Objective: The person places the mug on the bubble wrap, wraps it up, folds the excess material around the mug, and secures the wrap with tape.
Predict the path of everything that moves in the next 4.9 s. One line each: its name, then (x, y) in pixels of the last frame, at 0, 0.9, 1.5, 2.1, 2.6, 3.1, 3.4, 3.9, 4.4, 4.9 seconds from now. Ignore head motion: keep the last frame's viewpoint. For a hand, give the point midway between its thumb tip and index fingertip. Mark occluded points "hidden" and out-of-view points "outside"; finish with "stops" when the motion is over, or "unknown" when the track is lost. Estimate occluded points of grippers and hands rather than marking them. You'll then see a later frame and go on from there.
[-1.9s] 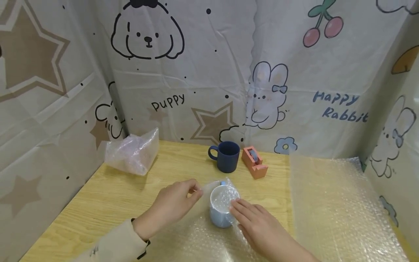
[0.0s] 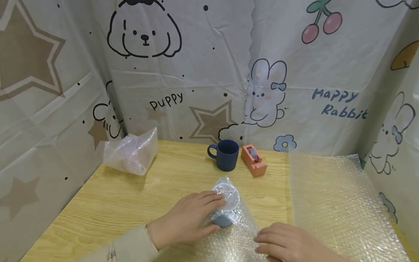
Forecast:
bubble wrap sheet: (223, 227) (224, 229) (221, 229) (217, 223) (215, 220) (216, 221) (210, 220) (208, 221) stops
right hand: (252, 249) outside (254, 221) (226, 184) (221, 184) (219, 185) (220, 186) (220, 199) (219, 202) (220, 204)

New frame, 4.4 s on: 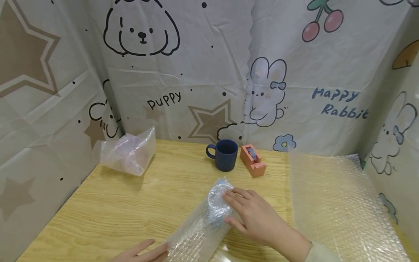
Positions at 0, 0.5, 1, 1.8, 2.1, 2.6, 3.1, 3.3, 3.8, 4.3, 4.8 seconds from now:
bubble wrap sheet: (207, 223) (205, 224) (205, 225) (213, 218) (218, 215) (219, 215) (221, 214) (221, 214) (222, 212) stops
left hand: (162, 260) (153, 261) (155, 254) (181, 218) (200, 196) (223, 183) (223, 186) (221, 193) (220, 205) stops
right hand: (218, 203) (219, 205) (220, 211) (221, 212) (221, 214) (224, 212) (226, 211) (227, 209) (231, 203) (239, 191) (258, 168)

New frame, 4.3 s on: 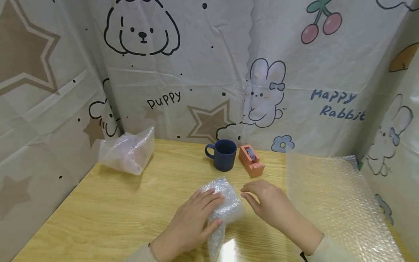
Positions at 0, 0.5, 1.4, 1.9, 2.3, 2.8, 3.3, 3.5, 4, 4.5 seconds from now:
right hand: (237, 191) (257, 168) (252, 162) (252, 162) (254, 162) (258, 166) (259, 170) (257, 171) (255, 177) (253, 177)

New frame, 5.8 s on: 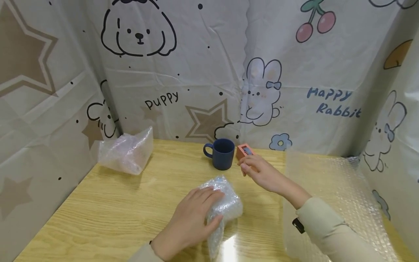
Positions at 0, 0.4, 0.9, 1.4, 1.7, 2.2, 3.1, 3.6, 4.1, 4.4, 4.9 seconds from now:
light blue mug: (220, 203) (220, 203) (220, 203) (220, 203) (220, 203) (220, 203) (220, 203) (221, 202) (220, 200) (218, 196) (195, 173)
bubble wrap sheet: (221, 207) (221, 207) (221, 207) (221, 206) (221, 207) (221, 207) (221, 207) (221, 206) (220, 205) (218, 201) (194, 177)
piece of clear tape: (239, 164) (231, 172) (233, 179) (237, 186) (237, 192) (238, 197) hidden hidden hidden hidden hidden
left hand: (219, 201) (223, 199) (223, 198) (226, 197) (226, 198) (226, 198) (221, 192) (222, 189) (222, 190) (218, 187) (196, 164)
right hand: (235, 168) (228, 177) (229, 179) (233, 185) (229, 192) (229, 198) (236, 190) (252, 218) (255, 233) (255, 235) (253, 238)

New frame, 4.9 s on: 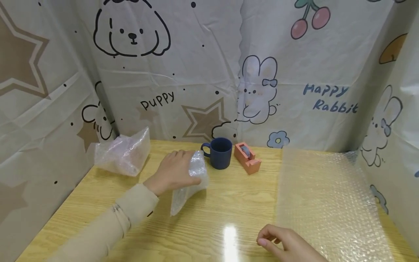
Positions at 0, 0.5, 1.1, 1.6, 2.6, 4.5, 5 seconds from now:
light blue mug: (192, 173) (168, 159) (165, 157) stops
bubble wrap sheet: (191, 178) (166, 162) (164, 160) (163, 160) stops
left hand: (193, 164) (172, 149) (168, 147) (170, 152) (156, 204) (163, 227) (162, 227)
right hand: (252, 237) (252, 236) (253, 238) (255, 238) (276, 232) unknown

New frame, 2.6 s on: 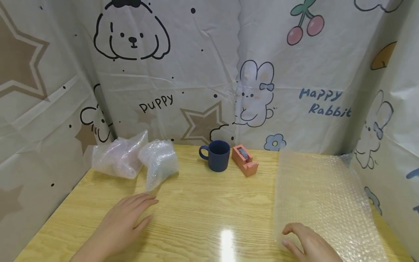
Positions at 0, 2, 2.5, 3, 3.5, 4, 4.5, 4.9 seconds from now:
bubble wrap sheet: (323, 205) hidden hidden (303, 213) (274, 217) (246, 215) (241, 214) (240, 216)
left hand: (154, 206) (162, 229) (161, 229) (160, 230) (156, 230) (154, 229) stops

